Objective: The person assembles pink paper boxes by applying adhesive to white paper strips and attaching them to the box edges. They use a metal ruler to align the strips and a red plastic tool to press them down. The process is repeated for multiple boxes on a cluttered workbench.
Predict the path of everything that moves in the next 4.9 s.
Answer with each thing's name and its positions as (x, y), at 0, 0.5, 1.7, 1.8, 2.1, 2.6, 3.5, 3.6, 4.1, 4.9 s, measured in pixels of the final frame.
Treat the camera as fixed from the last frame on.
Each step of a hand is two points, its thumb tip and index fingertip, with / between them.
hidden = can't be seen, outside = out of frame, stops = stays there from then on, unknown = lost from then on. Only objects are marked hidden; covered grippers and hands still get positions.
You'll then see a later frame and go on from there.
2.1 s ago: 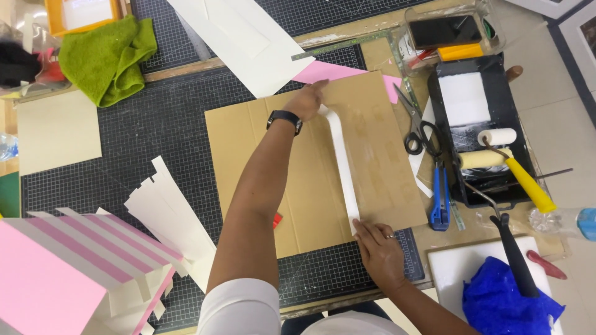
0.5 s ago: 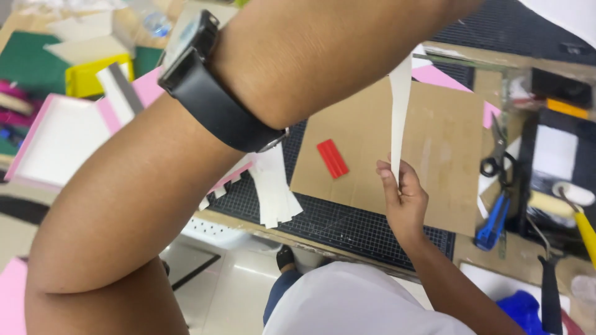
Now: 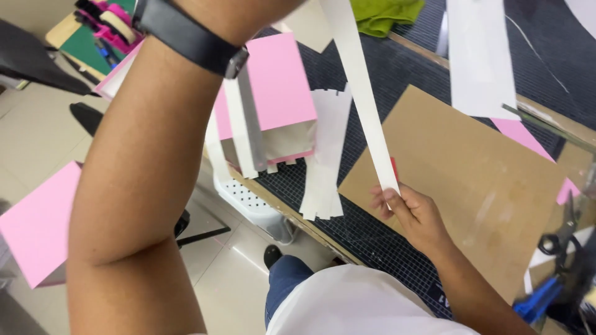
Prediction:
white paper strip: (361, 88) (259, 57) (252, 72) (251, 72) (252, 75) (252, 76) stops
right hand: (386, 191)/(372, 192) (306, 154)/(296, 164) (287, 149)/(285, 158) (286, 150)/(285, 159) (286, 151)/(285, 161) (285, 150)/(285, 160) stops

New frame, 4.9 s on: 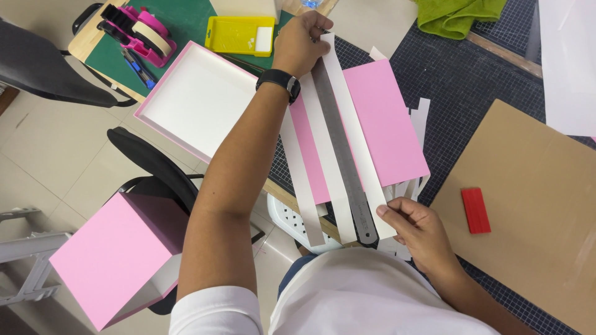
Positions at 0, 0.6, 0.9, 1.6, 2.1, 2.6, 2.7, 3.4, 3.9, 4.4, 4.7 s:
metal ruler: (341, 146) (341, 146) (341, 146) (341, 146) (341, 146) (341, 146) (341, 146) (341, 146) (338, 140) (353, 147) (492, 129)
left hand: (326, 48)/(329, 28) (326, 47)/(330, 28) (327, 47)/(330, 28) (326, 46)/(330, 28) (326, 47)/(329, 29) (326, 47)/(329, 29) (325, 47)/(329, 29) (298, 27)/(302, 10) (262, 107)/(270, 88) (264, 105)/(274, 83) (345, 108)/(355, 70)
right hand: (381, 209)/(388, 226) (379, 209)/(387, 225) (379, 209)/(386, 226) (378, 209)/(385, 226) (378, 209)/(383, 225) (378, 210)/(382, 225) (378, 210)/(383, 225) (389, 243)/(398, 255) (368, 224)/(383, 223) (409, 229)/(425, 220) (482, 203)/(486, 179)

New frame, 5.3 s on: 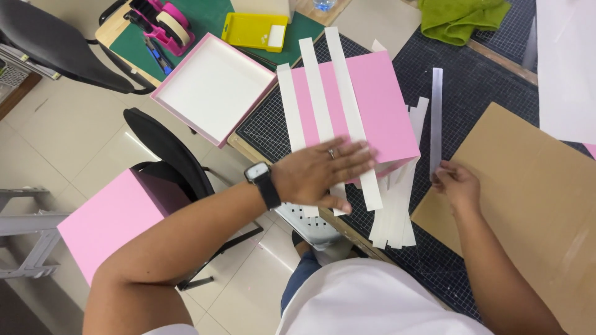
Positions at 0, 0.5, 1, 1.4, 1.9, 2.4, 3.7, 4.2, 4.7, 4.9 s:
red plastic scraper: (465, 204) (466, 206) (469, 197) (440, 111) (349, 68) (364, 145) (342, 51) (367, 97) (378, 94) (382, 104)
left hand: (349, 211)/(376, 164) (351, 106)/(354, 63) (363, 212)/(378, 168) (348, 170)/(368, 139) (326, 160)/(333, 149) stops
right hand: (439, 171)/(441, 165) (456, 217)/(477, 205) (471, 202)/(483, 193) (440, 125)/(448, 93) (356, 78)/(347, 54) (372, 146)/(359, 131) (349, 59)/(344, 41) (373, 105)/(367, 86) (381, 99)/(374, 78) (386, 110)/(377, 90)

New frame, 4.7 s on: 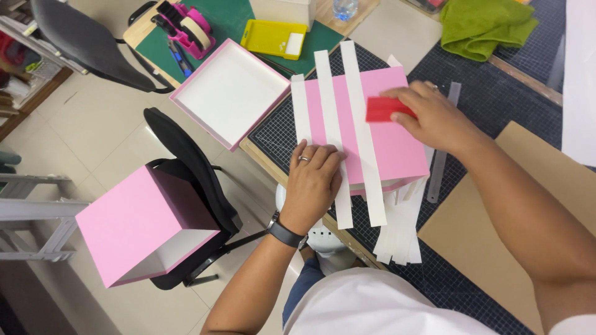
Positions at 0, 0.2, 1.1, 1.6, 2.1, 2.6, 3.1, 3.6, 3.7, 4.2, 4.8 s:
red plastic scraper: (389, 110) (393, 120) (400, 139) (400, 140) (400, 152) (396, 137) (376, 63) (374, 65) (371, 57) (362, 61) (373, 141)
right hand: (393, 114)/(387, 93) (397, 125)/(389, 105) (404, 146)/(395, 126) (404, 150)/(397, 130) (405, 160)/(396, 141) (401, 142)/(385, 117) (384, 70)/(379, 48) (381, 74)/(377, 53) (379, 65)/(374, 45) (370, 68)/(360, 44) (383, 144)/(371, 128)

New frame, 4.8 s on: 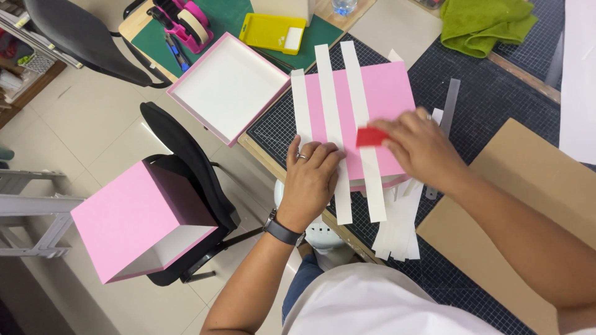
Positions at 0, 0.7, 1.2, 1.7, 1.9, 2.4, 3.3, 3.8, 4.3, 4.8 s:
red plastic scraper: (375, 137) (392, 182) (363, 69) (360, 60) (359, 61) (374, 111) (486, 196) (491, 203) stops
left hand: (334, 164)/(342, 155) (334, 166)/(343, 157) (332, 167)/(344, 155) (332, 166)/(344, 155) (334, 166)/(345, 155) (334, 167)/(344, 157) (341, 168)/(350, 164) (358, 180)/(374, 174) (362, 171)/(378, 163) (373, 173)/(386, 168)
right hand: (385, 140)/(373, 124) (393, 170)/(376, 159) (370, 74)/(360, 54) (368, 65)/(360, 42) (367, 64)/(358, 41) (377, 112)/(367, 92) (479, 200)/(492, 190) (430, 184)/(451, 169) (434, 184)/(453, 173) (435, 184)/(448, 176)

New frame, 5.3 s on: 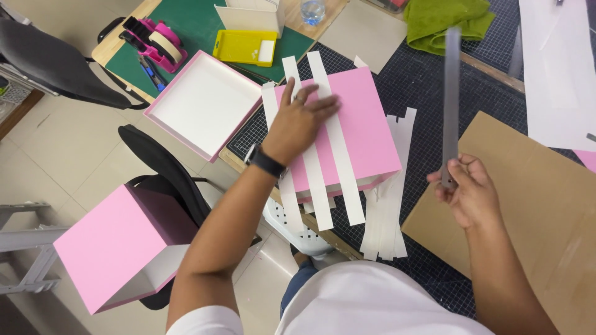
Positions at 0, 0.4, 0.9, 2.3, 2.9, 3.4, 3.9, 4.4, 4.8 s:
metal ruler: (451, 110) (372, 131) (355, 141) stops
left hand: (322, 115)/(344, 102) (306, 78)/(328, 64) (335, 98)/(345, 85) (341, 106)/(352, 96) (341, 106)/(352, 97) (341, 106)/(352, 96) (341, 106)/(343, 80) (342, 107)/(341, 89) (342, 108)/(341, 88)
right hand: (450, 163)/(452, 165) (397, 197)/(395, 192) (379, 201)/(375, 199) (375, 205)/(370, 192) (374, 206)/(370, 191) (376, 208)/(372, 191) stops

